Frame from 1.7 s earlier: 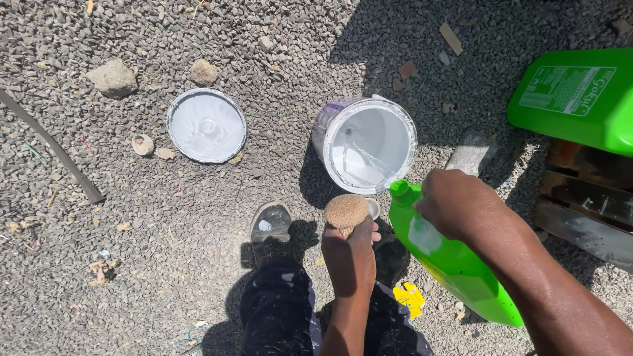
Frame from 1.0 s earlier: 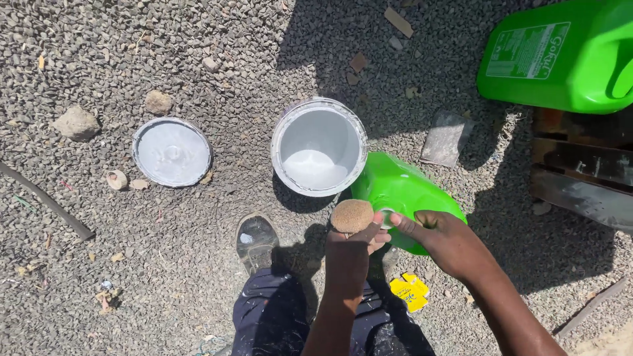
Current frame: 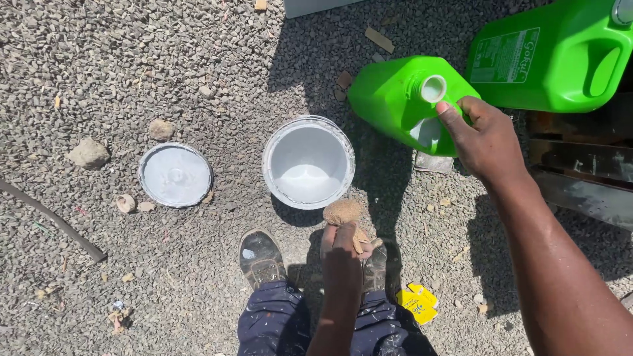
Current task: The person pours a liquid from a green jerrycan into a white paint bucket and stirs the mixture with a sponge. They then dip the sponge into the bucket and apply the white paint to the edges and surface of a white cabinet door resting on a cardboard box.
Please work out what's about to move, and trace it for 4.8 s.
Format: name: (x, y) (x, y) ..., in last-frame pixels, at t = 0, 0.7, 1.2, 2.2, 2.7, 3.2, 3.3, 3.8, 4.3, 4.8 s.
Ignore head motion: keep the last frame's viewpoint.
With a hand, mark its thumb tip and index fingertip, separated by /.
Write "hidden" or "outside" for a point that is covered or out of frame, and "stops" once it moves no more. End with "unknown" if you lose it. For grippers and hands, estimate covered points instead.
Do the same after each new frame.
white paint bucket with purple label: (308, 162) (308, 160) (302, 163) (326, 243) (329, 232) (326, 234) (338, 234) (317, 234) (341, 223) (339, 226)
tan round sponge: (343, 213) (273, 236) (255, 239) (256, 235) (250, 233) (248, 231) (262, 231) (248, 233) (270, 235) (267, 228)
left hand: (349, 235)/(359, 222) (291, 234)/(295, 247) (271, 236)/(272, 250) (266, 241)/(284, 224) (264, 238)/(267, 246) (255, 236)/(282, 219) (272, 239)/(295, 226) (262, 239)/(278, 220) (285, 240)/(296, 214) (284, 232)/(277, 271)
right hand: (442, 106)/(465, 133) (324, 199)/(327, 189) (347, 191)/(338, 160) (383, 275)/(388, 237) (387, 260)/(384, 224) (386, 266)/(386, 229) (402, 263)/(402, 224) (372, 282)/(377, 236) (398, 254)/(411, 222) (391, 258)/(399, 226)

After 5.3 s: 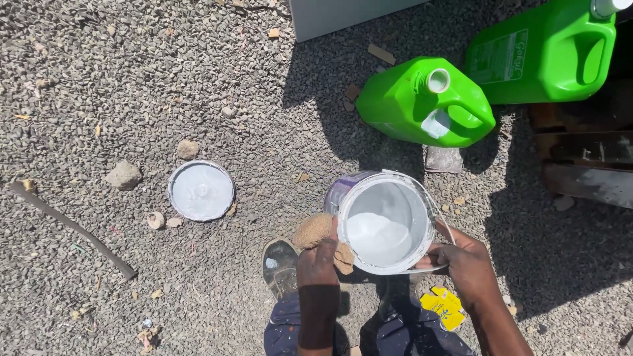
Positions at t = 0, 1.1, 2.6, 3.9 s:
white paint bucket with purple label: (382, 222) (393, 232) (397, 224) (398, 228)
tan round sponge: (314, 231) (322, 233) (325, 245) (331, 235)
left hand: (334, 247)/(336, 254) (329, 258)/(342, 230) (339, 244)/(344, 232) (339, 236)/(363, 261)
right hand: (443, 257)/(434, 220) (458, 262)/(442, 226) (446, 245)/(447, 219) (455, 244)/(451, 219)

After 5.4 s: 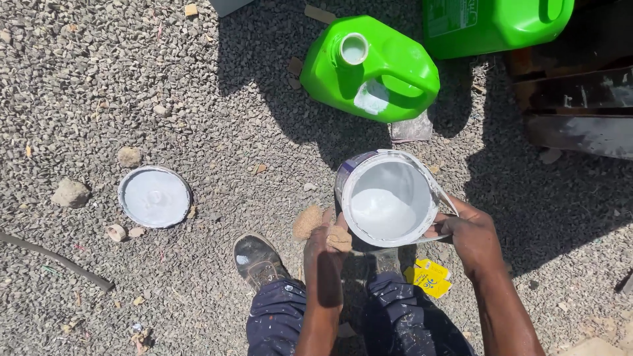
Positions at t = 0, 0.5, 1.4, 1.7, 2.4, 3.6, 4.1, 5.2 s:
white paint bucket with purple label: (387, 198) (359, 167) (359, 167) (359, 167) (381, 166) (428, 211) (463, 206) (456, 199)
tan round sponge: (309, 222) (324, 207) (279, 203) (314, 203) (313, 199) (322, 197) (355, 199) (357, 201)
left hand: (325, 229)/(331, 219) (343, 214)/(347, 231) (300, 208)/(315, 224) (333, 204)/(310, 222) (341, 198)/(299, 217) (333, 209)/(342, 221) (377, 207)/(391, 192) (380, 210)/(384, 187)
right hand: (448, 228)/(441, 191) (436, 115)/(465, 72) (347, 137)/(339, 127) (417, 202)/(435, 188) (403, 207)/(413, 180) (458, 252)/(466, 221) (481, 260)/(488, 223) (471, 253)/(471, 223)

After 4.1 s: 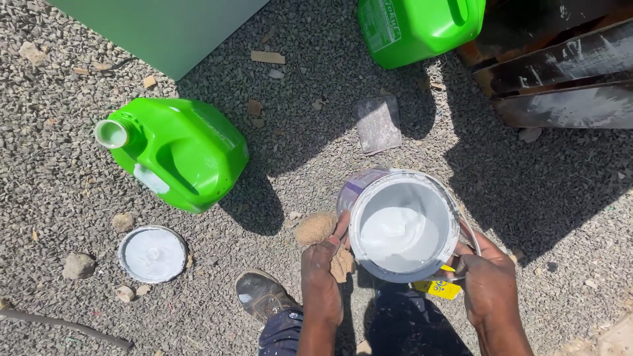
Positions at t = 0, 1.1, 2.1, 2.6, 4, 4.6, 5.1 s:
white paint bucket with purple label: (401, 225) (396, 217) (385, 215) (407, 213) (401, 212) (405, 211) (391, 190)
tan round sponge: (315, 228) (316, 230) (301, 222) (318, 222) (301, 221) (311, 221) (323, 211)
left hand: (334, 235)/(352, 214) (336, 238)/(345, 210) (315, 229)/(333, 210) (330, 228)/(350, 208) (316, 232)/(345, 211) (329, 227)/(349, 206) (345, 221)/(341, 216)
right hand: (459, 263)/(462, 223) (449, 257)/(449, 225) (446, 252)/(435, 221) (468, 251)/(458, 217) (465, 248)/(462, 218) (473, 251)/(461, 212) (441, 227)/(444, 200)

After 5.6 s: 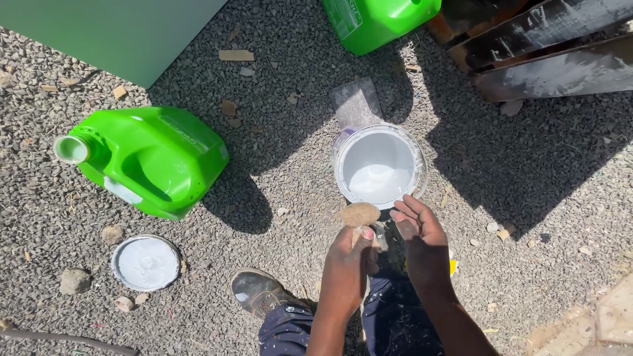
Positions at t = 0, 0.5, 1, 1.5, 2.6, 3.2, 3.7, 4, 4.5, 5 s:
white paint bucket with purple label: (378, 166) (376, 164) (379, 172) (502, 257) outside outside outside outside outside outside
tan round sponge: (360, 215) (361, 226) (366, 244) (412, 276) outside outside outside outside outside outside
left hand: (365, 234)/(348, 223) (368, 241)/(344, 232) (385, 259)/(344, 251) (428, 302)/(420, 298) outside outside outside outside outside outside
right hand: (399, 217)/(403, 197) (423, 181)/(413, 187) (426, 208)/(432, 180) (549, 333)/(537, 300) outside outside outside outside outside outside

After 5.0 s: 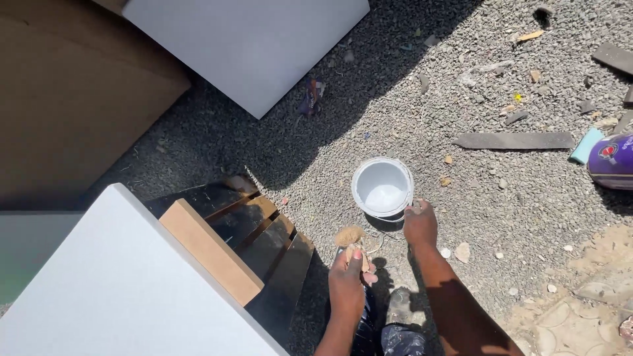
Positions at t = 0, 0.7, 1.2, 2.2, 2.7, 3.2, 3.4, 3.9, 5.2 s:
white paint bucket with purple label: (383, 188) (377, 205) (377, 205) (377, 205) hidden hidden hidden hidden hidden
tan round sponge: (349, 236) (374, 313) outside (219, 286) outside hidden hidden (295, 331) (328, 344)
white cabinet door with hinges: (124, 289) (124, 289) (124, 289) (156, 354) outside outside outside outside (171, 325)
left hand: (356, 252)/(365, 261) outside outside outside outside outside unknown
right hand: (408, 211)/(420, 200) (355, 337)/(350, 328) outside (191, 288)/(233, 285) outside unknown

